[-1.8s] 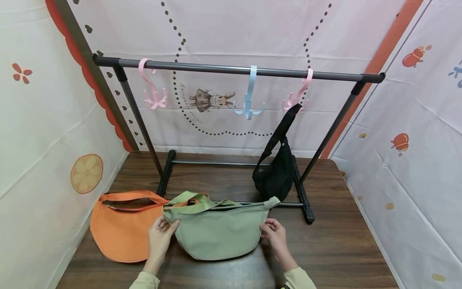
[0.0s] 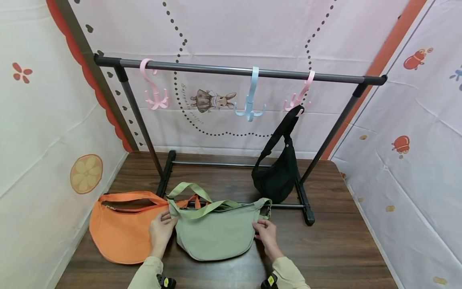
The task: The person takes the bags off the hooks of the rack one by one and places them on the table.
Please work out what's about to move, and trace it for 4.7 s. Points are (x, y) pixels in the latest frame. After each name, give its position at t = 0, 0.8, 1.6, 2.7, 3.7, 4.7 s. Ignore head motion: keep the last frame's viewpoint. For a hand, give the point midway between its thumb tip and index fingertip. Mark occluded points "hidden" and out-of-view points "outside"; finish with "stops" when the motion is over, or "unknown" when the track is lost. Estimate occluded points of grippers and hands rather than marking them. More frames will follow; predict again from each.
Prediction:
left hand: (169, 214) (176, 195) (248, 168) (309, 81) stops
right hand: (252, 224) (270, 214) (284, 206) (286, 209) (278, 213) (300, 125)

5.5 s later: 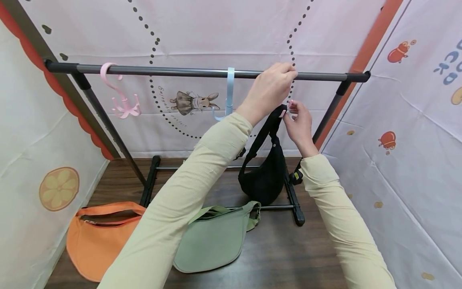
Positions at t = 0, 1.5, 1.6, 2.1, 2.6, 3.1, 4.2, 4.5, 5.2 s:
black shoulder bag: (264, 181) (267, 180) (268, 180) (269, 180) (270, 179) (262, 173) (274, 181) stops
left hand: (290, 77) (291, 78) (291, 78) (292, 78) (292, 78) (292, 78) (292, 75) (292, 73) (279, 128)
right hand: (285, 107) (296, 99) (297, 97) (298, 89) (298, 87) (300, 85) (315, 89) (321, 86) (324, 78)

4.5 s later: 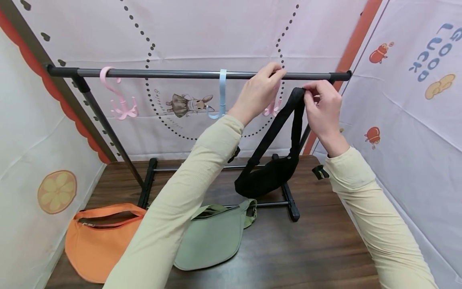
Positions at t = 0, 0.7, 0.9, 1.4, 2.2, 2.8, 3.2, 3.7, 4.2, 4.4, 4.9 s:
black shoulder bag: (268, 177) (269, 176) (270, 177) (270, 178) (269, 179) (270, 181) (270, 183) (270, 191) (269, 201) (268, 203) (267, 207)
left hand: (279, 74) (269, 125) (261, 143) (244, 177) (239, 190) (237, 190) (235, 191) (233, 194) (231, 198) stops
right hand: (306, 86) (308, 78) (308, 77) (311, 76) (312, 76) (317, 77) (321, 80) (322, 86) (306, 108) (299, 116) (287, 131)

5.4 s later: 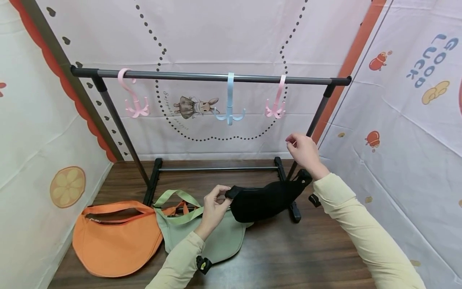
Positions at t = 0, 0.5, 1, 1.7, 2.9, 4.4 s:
black shoulder bag: (266, 201) (258, 194) (256, 189) (258, 194) (276, 211) (290, 231)
left hand: (230, 194) (220, 189) (215, 186) (215, 189) (232, 200) (251, 207)
right hand: (286, 141) (302, 150) (306, 174) (290, 184) (312, 203) (322, 217)

